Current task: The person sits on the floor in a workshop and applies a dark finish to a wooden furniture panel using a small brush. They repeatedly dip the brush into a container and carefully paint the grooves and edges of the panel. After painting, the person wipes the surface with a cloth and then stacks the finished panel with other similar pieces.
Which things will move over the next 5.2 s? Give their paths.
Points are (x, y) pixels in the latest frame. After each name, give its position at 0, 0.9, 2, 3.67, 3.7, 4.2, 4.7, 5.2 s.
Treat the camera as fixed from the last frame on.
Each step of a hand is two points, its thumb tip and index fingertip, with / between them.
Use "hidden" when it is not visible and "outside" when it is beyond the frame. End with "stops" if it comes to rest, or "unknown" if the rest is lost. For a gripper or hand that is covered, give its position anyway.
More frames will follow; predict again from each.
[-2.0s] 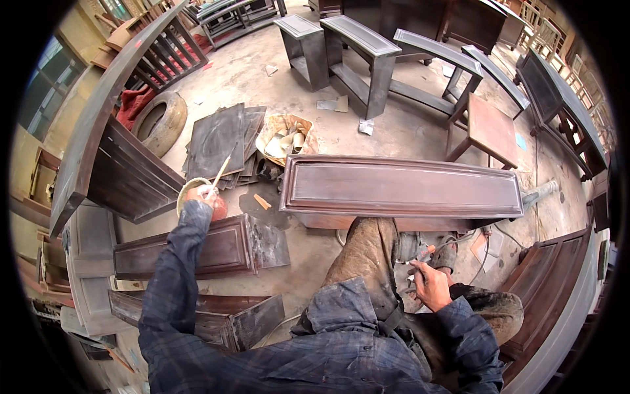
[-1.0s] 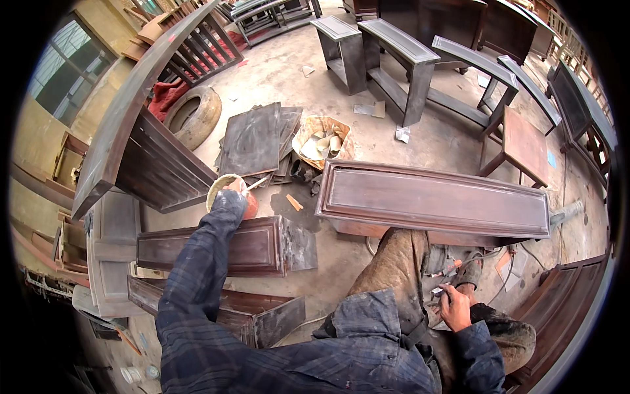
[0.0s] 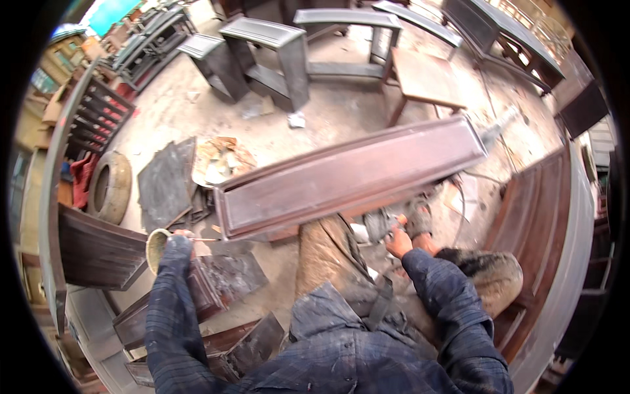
small thin brush: (204, 239) (239, 250) stops
long brown wooden panel frame: (352, 177) (350, 176) (335, 180) (350, 176) (338, 177) (349, 176) (354, 178) (340, 178)
grey wiping pad: hidden (457, 180) (309, 175) (263, 227) (267, 230) (275, 230) (473, 158) (361, 202)
left hand: (190, 241)/(186, 239) (209, 201)/(212, 192) (210, 203)/(211, 199) (226, 190)/(229, 191) (224, 193)/(227, 193) (215, 197)/(212, 193) stops
right hand: (384, 239)/(388, 232) (470, 177)/(470, 161) (319, 183)/(304, 168) (256, 254)/(240, 236) (274, 251)/(256, 232) (288, 252)/(274, 230) (470, 170)/(473, 155) (363, 226)/(355, 204)

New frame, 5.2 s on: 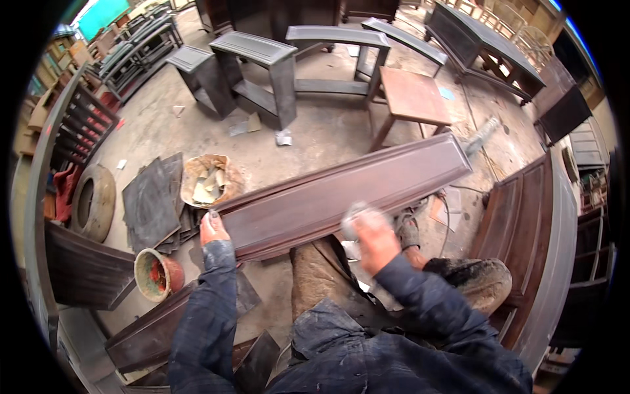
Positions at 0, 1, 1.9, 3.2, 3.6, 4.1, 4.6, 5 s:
long brown wooden panel frame: (340, 197) (335, 191) (355, 184) (334, 113) stops
long brown wooden panel frame with white streaks: outside outside outside outside (201, 393) (213, 380) (272, 283) (281, 244)
grey wiping pad: (356, 219) hidden (437, 244) stops
left hand: (212, 216)/(208, 213) (232, 206)/(213, 201) (254, 254)/(264, 245) (184, 356)/(182, 341) (218, 378)/(206, 382) (217, 341)/(218, 336) (253, 207)/(243, 226) (285, 128)/(270, 151)
right hand: (363, 242)/(356, 222) (465, 202)/(464, 184) (462, 166)/(459, 168) (442, 164)/(432, 178) (395, 195)/(392, 199) (412, 215)/(409, 215) (419, 232)/(419, 228) (405, 230)/(408, 227)

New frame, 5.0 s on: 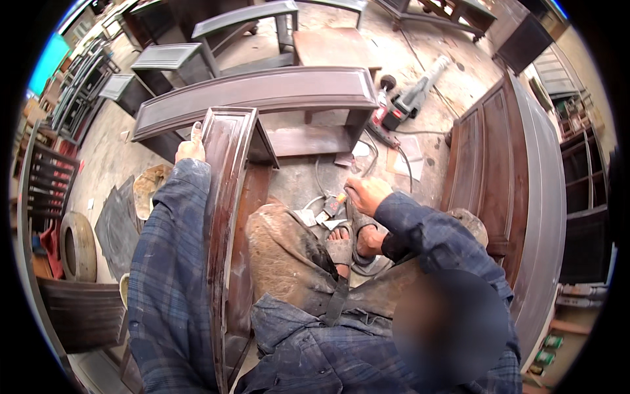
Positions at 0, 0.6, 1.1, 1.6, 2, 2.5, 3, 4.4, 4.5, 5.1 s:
long brown wooden panel frame with white streaks: (226, 236) (214, 219) (222, 214) (222, 245) (222, 245) (222, 245) (222, 245) (244, 201) stops
small folded sandpaper piece: hidden (301, 219) (303, 213) (300, 277) (300, 302) (284, 304) (270, 301) (250, 109) (249, 110) (263, 109)
left hand: (197, 124)/(195, 150) (212, 231)/(194, 208) (224, 229)/(203, 205) (296, 287)/(297, 279) (283, 299)/(293, 293) (275, 306)/(276, 299) (257, 296)/(265, 287) (218, 186)/(211, 195) stops
right hand: (346, 193)/(350, 188) (322, 230)/(317, 221) (309, 225)/(310, 214) (310, 272)/(305, 258) (315, 297)/(290, 299) (288, 297)/(274, 290) (279, 305)/(267, 293) (250, 110)/(252, 104) (249, 111)/(251, 104) (262, 109)/(263, 104)

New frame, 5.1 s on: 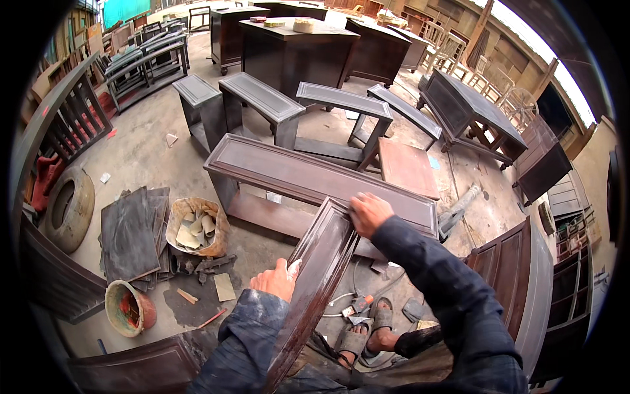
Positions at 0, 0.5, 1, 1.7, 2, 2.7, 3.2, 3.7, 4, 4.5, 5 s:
long brown wooden panel frame with white streaks: (307, 288) (310, 287) (306, 287) (307, 287) (307, 287) (308, 291) (310, 289) (286, 310) (265, 348) stops
small folded sandpaper piece: (350, 211) (358, 216) (355, 218) (356, 215) (347, 210) (357, 214) (356, 218) (295, 332) (305, 320) (264, 385) outside
left hand: (295, 267)/(280, 269) (296, 266)/(280, 270) (293, 267)/(278, 270) (294, 267)/(279, 270) (295, 266)/(280, 270) (296, 264)/(281, 269) (295, 265)/(281, 269) (290, 262)/(279, 263) (192, 378)/(183, 363) outside outside
right hand: (352, 213)/(354, 208) (357, 220)/(358, 214) (352, 220)/(354, 215) (356, 221)/(355, 215) (347, 216)/(346, 211) (364, 218)/(357, 219) (366, 228)/(352, 228) (316, 326)/(303, 329) (320, 326)/(307, 327) (282, 386)/(267, 387) outside

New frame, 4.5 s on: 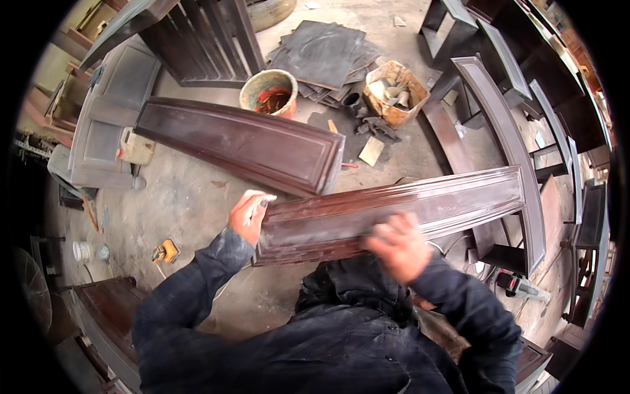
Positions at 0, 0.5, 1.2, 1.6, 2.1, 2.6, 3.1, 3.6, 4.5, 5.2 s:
long brown wooden panel frame with white streaks: (389, 217) (389, 217) (396, 217) (395, 217) (389, 218) (392, 217) (403, 215) (408, 211) (404, 213) (406, 199)
small folded sandpaper piece: (370, 239) (263, 252) (450, 225) (420, 231) (339, 246) (280, 252) (423, 227) (519, 200) (469, 219) hidden
left hand: (265, 205)/(271, 198) (266, 198)/(272, 200) (264, 200)/(268, 201) (262, 201)/(266, 204) (267, 201)/(271, 202) (267, 201)/(272, 200) (252, 207)/(256, 207) (250, 204)/(250, 205) (248, 204)/(249, 205) (244, 200)/(245, 201)
right hand: (382, 253)/(373, 243) (280, 264)/(272, 255) (453, 234)/(446, 225) (424, 245)/(414, 233) (353, 262)/(342, 248) (301, 267)/(289, 254) (436, 239)/(428, 230) (522, 208)/(518, 198) (479, 233)/(474, 223) (457, 232)/(454, 228)

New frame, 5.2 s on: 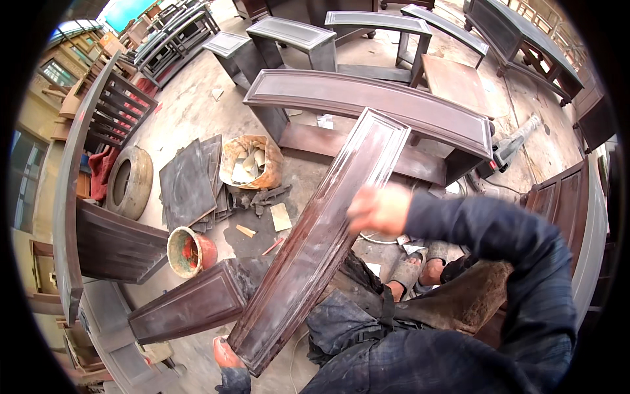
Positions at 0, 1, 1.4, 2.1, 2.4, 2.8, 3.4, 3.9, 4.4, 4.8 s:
long brown wooden panel frame with white streaks: (320, 236) (292, 284) (288, 291) (289, 294) (293, 280) (305, 270) (276, 301) (307, 263) (316, 252) (319, 249)
small folded sandpaper piece: hidden (273, 350) (259, 367) (306, 305) (318, 284) (300, 312) (262, 362) (256, 373) (258, 365) (266, 365)
left hand: (223, 343)/(227, 340) (226, 336)/(231, 328) (223, 337)/(227, 326) (225, 337)/(228, 326) (221, 340)/(225, 329) (228, 337)/(226, 329) (266, 368)/(251, 352) (258, 373)/(248, 367) (259, 365)/(249, 359) (278, 375)/(263, 361)
right hand: (358, 237)/(350, 239) (292, 354)/(281, 354) (279, 368)/(268, 367) (323, 311)/(309, 315) (336, 287)/(323, 291) (318, 311)/(304, 314) (281, 373)/(256, 365) (298, 193)/(290, 187) (305, 174)/(311, 172) (306, 173)/(312, 171)

